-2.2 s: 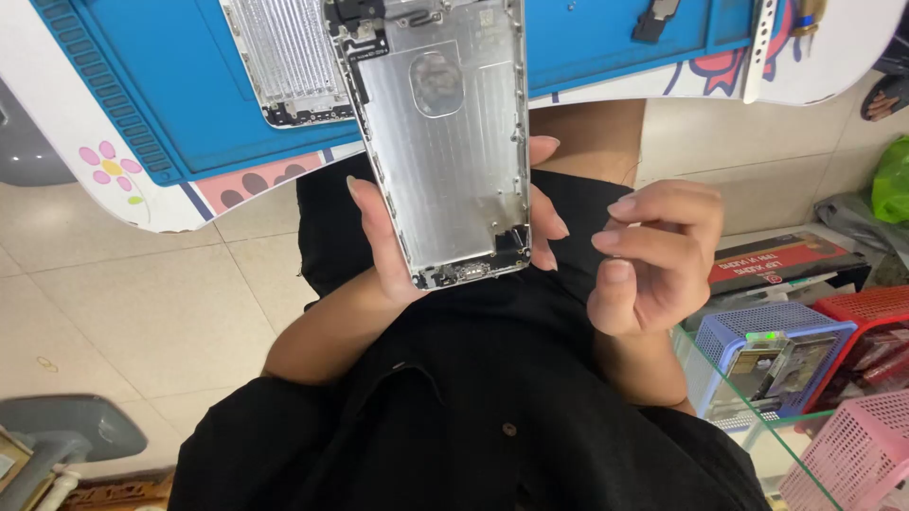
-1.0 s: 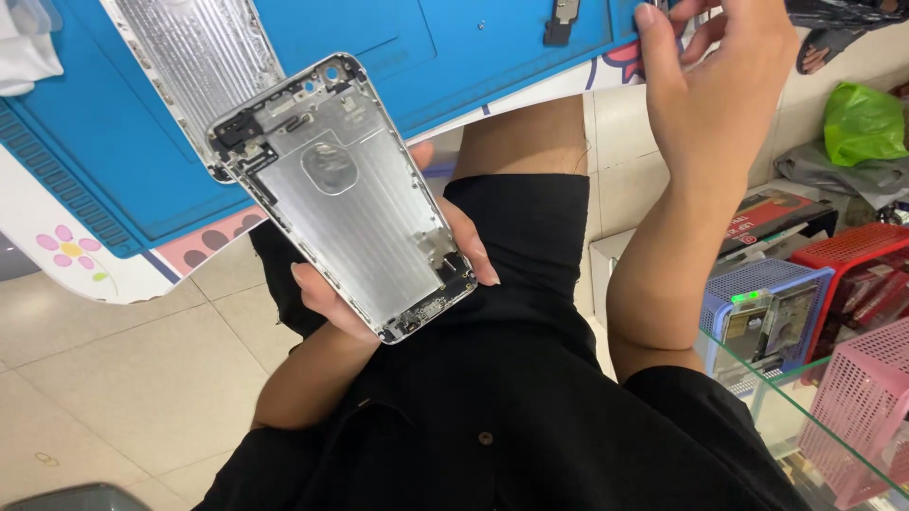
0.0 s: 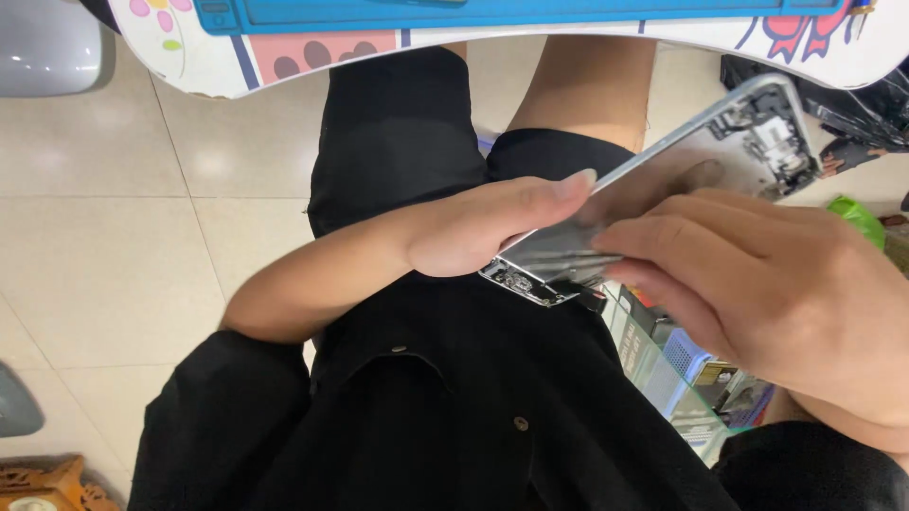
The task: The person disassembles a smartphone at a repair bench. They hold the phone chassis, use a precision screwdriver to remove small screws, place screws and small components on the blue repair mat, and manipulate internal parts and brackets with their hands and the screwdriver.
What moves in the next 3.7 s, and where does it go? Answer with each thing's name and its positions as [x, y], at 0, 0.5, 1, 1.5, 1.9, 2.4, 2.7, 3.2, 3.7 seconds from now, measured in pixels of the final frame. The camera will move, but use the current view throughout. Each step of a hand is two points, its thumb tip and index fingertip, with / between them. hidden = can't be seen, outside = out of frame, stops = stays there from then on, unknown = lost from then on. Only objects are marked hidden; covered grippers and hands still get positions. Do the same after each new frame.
smooth silver phone housing: [660, 185] [653, 162] [628, 150] [635, 153] [632, 157] [634, 154] [637, 151] [634, 157] [479, 83]
metal tweezers: [575, 261] [552, 235] [552, 216] [554, 220] [561, 218] [583, 216] [585, 218] [586, 203] [632, 185]
black charging port flex cable: [537, 287] [540, 268] [540, 244] [539, 252] [541, 256] [548, 255] [549, 254] [561, 239] [583, 204]
left hand: [575, 174]/[610, 254] [576, 145]/[613, 243] [556, 130]/[606, 230] [567, 141]/[586, 245] [572, 133]/[628, 224] [578, 136]/[625, 229] [578, 135]/[620, 231] [575, 139]/[610, 220] [399, 76]/[469, 80]
right hand: [610, 283]/[606, 244] [604, 248]/[598, 216] [597, 232]/[588, 214] [576, 246]/[575, 213] [573, 238]/[574, 224] [573, 234]/[578, 224] [572, 237]/[573, 224] [598, 216]/[588, 201] [649, 180]/[647, 173]

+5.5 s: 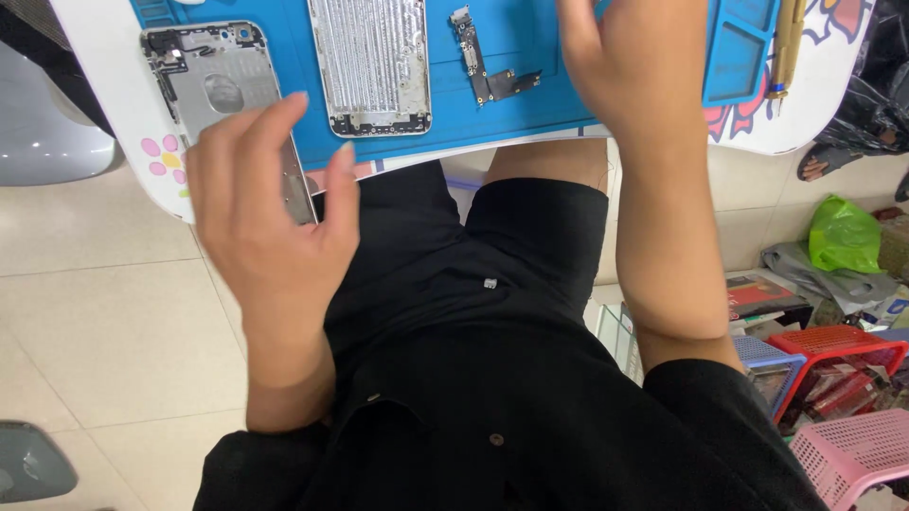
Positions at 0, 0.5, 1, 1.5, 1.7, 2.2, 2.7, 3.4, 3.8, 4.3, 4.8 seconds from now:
smooth silver phone housing: [227, 114] [219, 172] stops
ribbed silver phone housing: [372, 57] [372, 57] [372, 57] [372, 57] [372, 57] [372, 57] outside [383, 93] [465, 187] [528, 182] [525, 165]
black charging port flex cable: [486, 71] [486, 71] [490, 117] [510, 321] [496, 341] [498, 326] [523, 333] [513, 360] [503, 359] [457, 332] [440, 324]
left hand: [330, 147]/[287, 113] [438, 72]/[421, 19] [455, 69]/[443, 69] [503, 311]/[498, 301] [489, 331]/[483, 318] [467, 283]/[455, 258] [406, 111]/[307, 7] [416, 281]/[421, 217] [435, 322]/[496, 273] [437, 283]/[514, 228] [428, 239]/[507, 212]

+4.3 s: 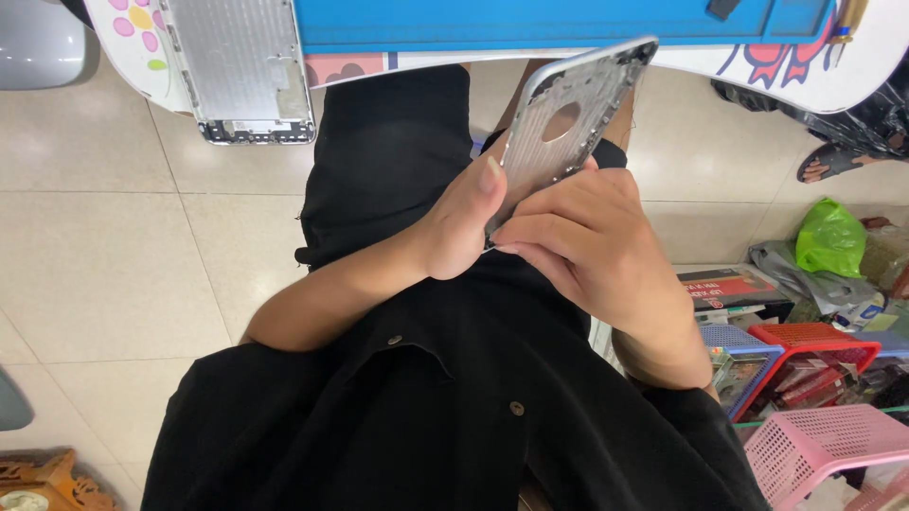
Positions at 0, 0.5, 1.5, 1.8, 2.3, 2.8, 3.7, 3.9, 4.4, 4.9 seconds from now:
ribbed silver phone housing: [561, 135] [541, 104] [518, 117] [513, 120] [516, 132] [462, 166] [482, 142] [477, 123] [451, 21] outside
black charging port flex cable: [497, 238] [485, 236] [529, 219] [533, 221] [532, 230] [494, 262] [501, 239] [500, 227] [477, 145] [456, 115]
left hand: [486, 169]/[568, 138] [477, 127]/[560, 123] [439, 81]/[550, 96] [436, 83]/[550, 96] [439, 105]/[550, 114] [382, 176]/[524, 172] [431, 130]/[552, 135] [430, 95]/[546, 96] [418, 122]/[490, 125] [508, 146]/[520, 113]
right hand: [506, 255]/[510, 242] [492, 241]/[492, 226] [488, 244]/[488, 213] [494, 245]/[496, 218] [485, 258]/[499, 231] [495, 296]/[523, 287] [502, 268]/[525, 260] [515, 240]/[540, 238] [508, 129]/[518, 105] [525, 87]/[515, 39]

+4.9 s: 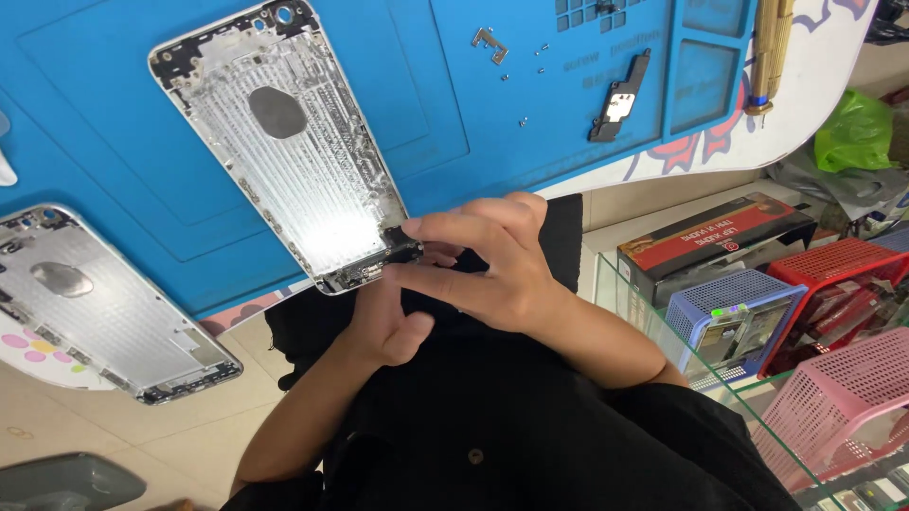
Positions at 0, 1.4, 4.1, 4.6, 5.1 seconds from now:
ribbed silver phone housing: [290, 149] [325, 205] stops
gold precision screwdriver: [778, 48] [756, 36] hidden hidden [782, 268]
left hand: [429, 320]/[441, 254] [482, 237]/[481, 215] [471, 264]/[470, 244] [476, 258]/[475, 235] [469, 256]/[471, 234]
right hand: [424, 282]/[394, 266] [746, 121]/[768, 84] unknown

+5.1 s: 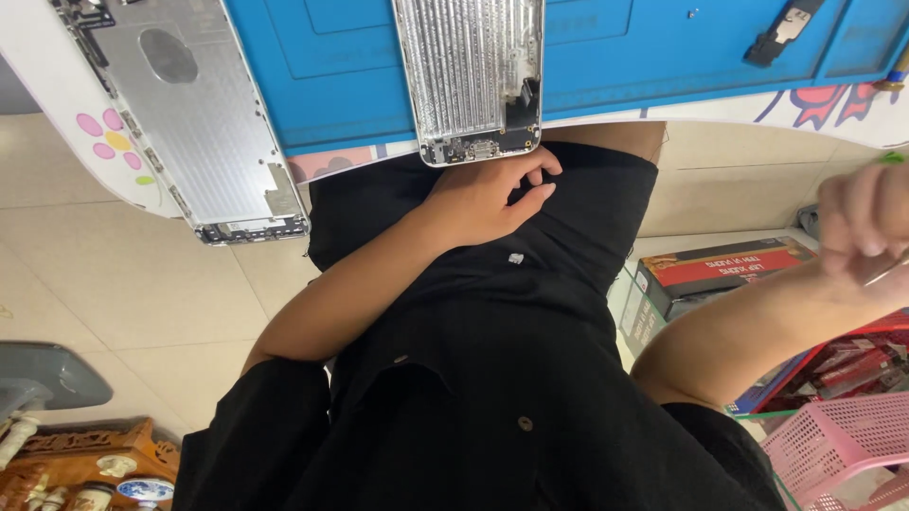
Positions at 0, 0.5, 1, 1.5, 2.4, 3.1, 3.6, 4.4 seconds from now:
gold precision screwdriver: [888, 270] [794, 218] [784, 190] outside [843, 20] [835, 227] [753, 300] [755, 350]
tiny screw: outside outside outside outside outside [670, 196] [601, 281] [603, 304]
left hand: [548, 195]/[553, 173] [554, 180]/[558, 157] [555, 176]/[557, 155] [551, 178]/[558, 151] [526, 200]/[518, 171] [580, 218]/[591, 201] [612, 325]/[601, 279] [610, 334]/[608, 308]
right hand: outside/[907, 228] [795, 246]/[762, 239] [773, 212]/[749, 197] [903, 70]/outside [830, 0]/[848, 5] [838, 232]/[851, 209] [771, 313]/[738, 284] [766, 377]/[752, 320]

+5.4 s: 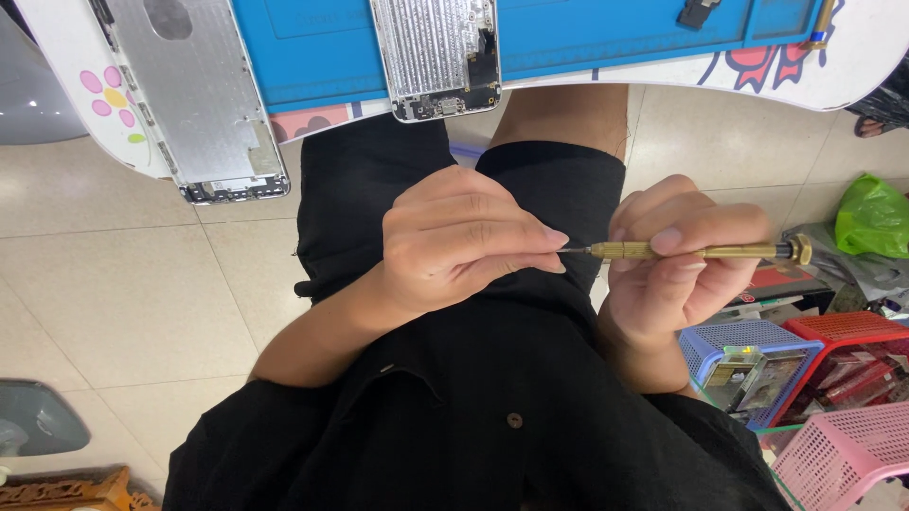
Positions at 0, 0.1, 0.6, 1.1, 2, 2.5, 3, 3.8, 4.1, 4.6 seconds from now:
ribbed silver phone housing: [438, 51] [438, 51] [438, 51] [438, 51] [438, 51] [438, 51] [438, 51] outside outside outside
gold precision screwdriver: [687, 250] [684, 246] [685, 247] [680, 239] [675, 240] [671, 239] [696, 198] [579, 76] [527, 60] [494, 69]
tiny screw: [560, 250] [560, 247] [557, 247] [558, 241] [561, 240] [559, 239] [571, 220] [443, 84] [401, 56] [388, 41]
left hand: [565, 269]/[555, 237] [563, 268]/[553, 236] [562, 262]/[550, 231] [558, 262]/[552, 232] [560, 259]/[553, 231] [561, 260]/[549, 226] [437, 147]/[418, 124] [440, 89]/[419, 33] [445, 83]/[390, 22] [413, 90]/[399, 35]
right hand: [690, 267]/[680, 235] [685, 262]/[676, 231] [694, 259]/[679, 233] [686, 254]/[671, 229] [687, 247]/[671, 228] [681, 246]/[664, 226] [736, 218]/[691, 190] [543, 70]/[548, 58] [475, 48]/[493, 44] [438, 61]/[459, 56]

